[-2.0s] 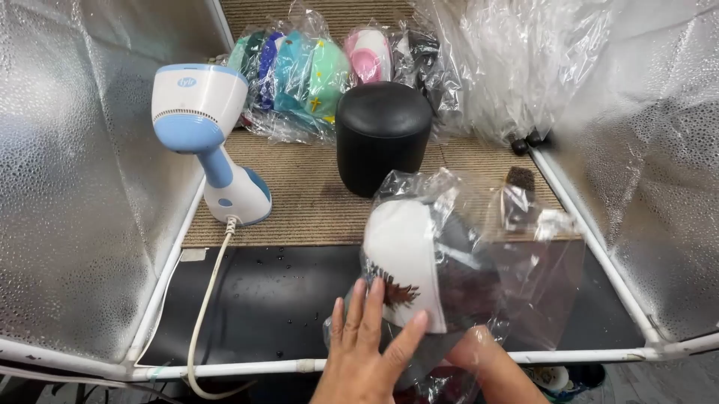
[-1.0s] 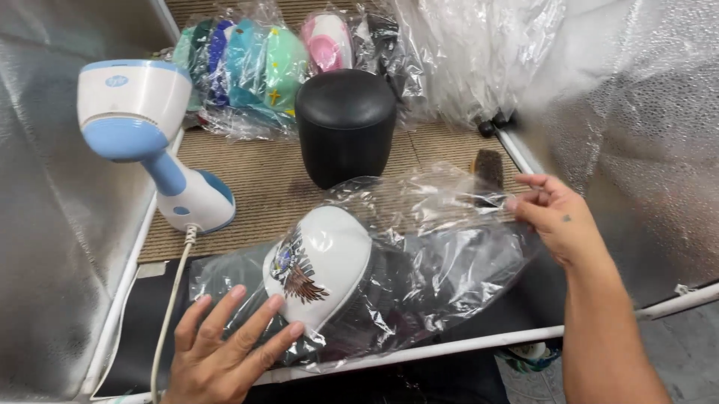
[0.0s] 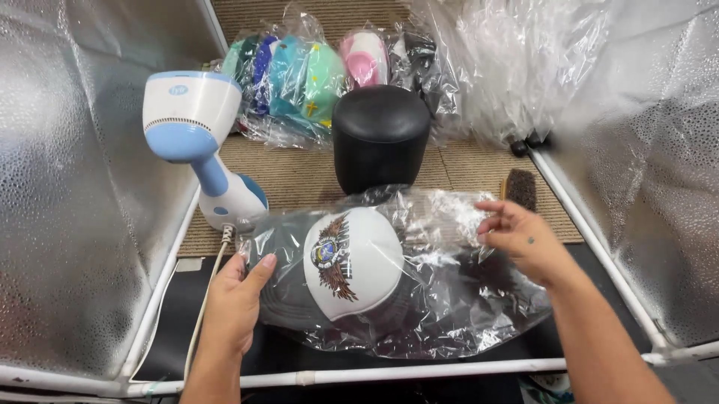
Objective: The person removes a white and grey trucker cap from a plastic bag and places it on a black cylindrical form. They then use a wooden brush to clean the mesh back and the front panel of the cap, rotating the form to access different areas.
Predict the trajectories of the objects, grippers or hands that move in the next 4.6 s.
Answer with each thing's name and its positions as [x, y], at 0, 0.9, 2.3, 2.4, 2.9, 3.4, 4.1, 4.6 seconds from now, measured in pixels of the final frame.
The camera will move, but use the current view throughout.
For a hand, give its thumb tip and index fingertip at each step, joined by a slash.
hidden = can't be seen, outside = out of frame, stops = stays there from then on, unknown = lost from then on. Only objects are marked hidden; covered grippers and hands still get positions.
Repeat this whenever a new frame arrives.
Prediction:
white and grey trucker cap: [343, 267] [353, 254] [544, 195] stops
clear plastic bag: [399, 273] [419, 255] [389, 281] [393, 244] [401, 210] [396, 238] outside outside
left hand: [270, 254]/[272, 240] [281, 261]/[275, 236] [203, 399]/[177, 370] [267, 322]/[223, 254] [313, 271]/[296, 230] [272, 224]/[274, 222] outside [499, 30]/[514, 13]
right hand: [483, 236]/[479, 202] [436, 253]/[406, 231] [497, 269]/[518, 205] [494, 239]/[518, 177] [502, 201]/[495, 184] [541, 235]/[549, 235] outside outside

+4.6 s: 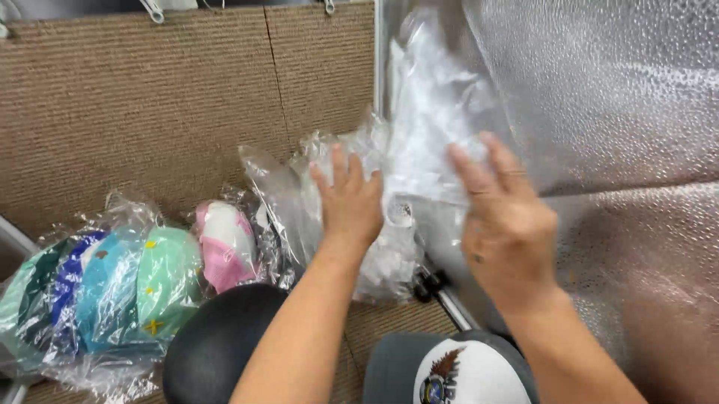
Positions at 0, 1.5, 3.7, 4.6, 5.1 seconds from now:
white and grey trucker cap: [452, 374] [452, 374] outside outside [291, 401]
left hand: [365, 198]/[376, 176] [188, 381]/[151, 342] outside outside outside
right hand: [489, 195]/[459, 153] [384, 255]/[379, 265] unknown

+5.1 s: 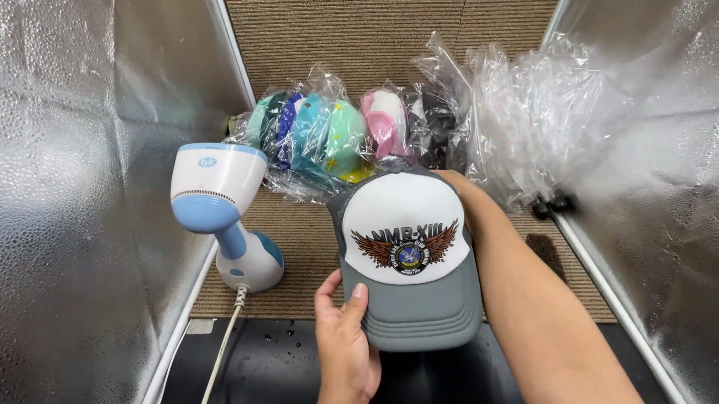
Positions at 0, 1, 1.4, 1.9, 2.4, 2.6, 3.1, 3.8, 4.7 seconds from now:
white and grey trucker cap: [404, 252] [415, 276] [424, 317] [420, 313] [420, 317] [418, 312] [417, 318] [416, 318] [419, 306]
left hand: [360, 286]/[343, 272] [371, 307]/[358, 294] [369, 349]/[351, 331] [367, 344]/[352, 324] [364, 346]/[350, 327] [365, 345]/[351, 327] [366, 350]/[351, 331] [352, 232]/[349, 227] [386, 222]/[391, 221]
right hand: [421, 182]/[415, 183] [465, 214]/[445, 209] [481, 245]/[457, 234] [436, 221]/[423, 214] [484, 249]/[474, 254] [487, 281]/[478, 264] [477, 282]/[480, 268] [448, 225]/[437, 217] [401, 212]/[397, 219]

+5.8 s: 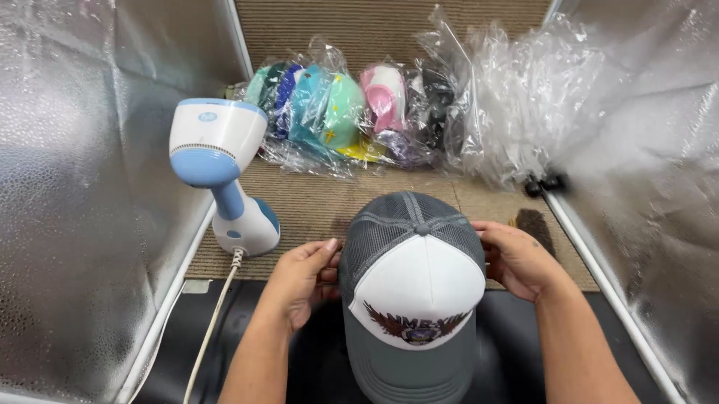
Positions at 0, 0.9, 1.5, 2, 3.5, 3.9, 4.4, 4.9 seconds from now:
white and grey trucker cap: [413, 294] [411, 292] [424, 312] [411, 301] [416, 298] [419, 303] [416, 308] [413, 301]
wooden brush: [535, 228] [535, 228] [535, 228] [535, 228] [490, 247] [421, 193] [417, 195] [412, 180]
left hand: [337, 244]/[343, 246] [341, 252]/[342, 235] [375, 261]/[365, 238] [403, 364]/[351, 314] [457, 327]/[435, 291] stops
right hand: [470, 237]/[455, 225] [471, 254]/[463, 226] [456, 216]/[438, 201] [392, 199]/[385, 199] [495, 284]/[516, 259] [429, 193]/[422, 183] [426, 196]/[419, 193] [426, 196]/[421, 184]

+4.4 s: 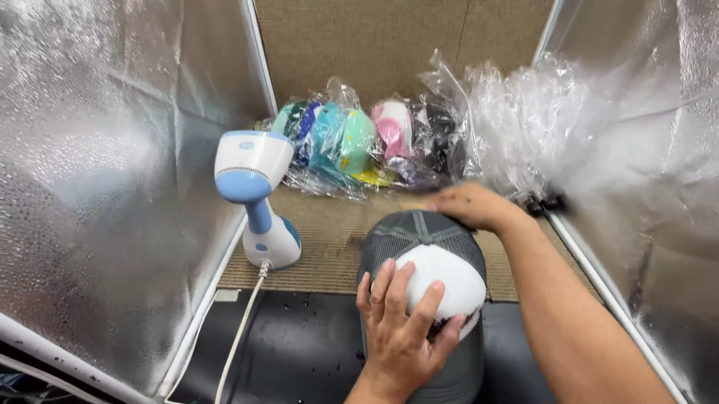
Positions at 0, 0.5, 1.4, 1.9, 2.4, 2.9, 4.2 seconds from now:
wooden brush: [425, 206] [419, 192] [417, 215] [422, 207] [432, 218] [498, 278] [371, 201]
left hand: [460, 314]/[441, 285] [459, 313]/[440, 283] [460, 319]/[440, 284] [461, 319]/[444, 285] [461, 318]/[442, 285] [459, 317]/[442, 284] [373, 217]/[361, 208]
right hand: [432, 206]/[426, 205] [431, 204]/[427, 196] [438, 218]/[428, 203] [432, 208]/[423, 200] [455, 227]/[443, 208] [509, 273]/[501, 262] [431, 259]/[449, 234]

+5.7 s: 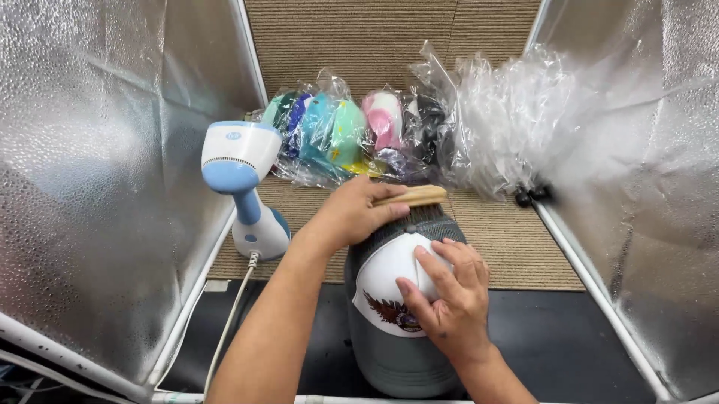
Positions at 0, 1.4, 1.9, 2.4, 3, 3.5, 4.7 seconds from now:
wooden brush: [412, 202] [340, 243] [334, 263] [333, 261] [346, 221] [333, 273] [414, 199]
left hand: [404, 208]/[402, 191] [340, 244]/[330, 243] [334, 280]/[325, 266] [333, 287]/[315, 251] [350, 244]/[343, 230] [334, 286]/[328, 277] [403, 201]/[404, 190]
right hand: [401, 280]/[416, 254] [407, 278]/[417, 250] [418, 240]/[418, 225] [421, 242]/[417, 227] [423, 245]/[418, 228] [426, 245]/[421, 228] [390, 301]/[418, 261]

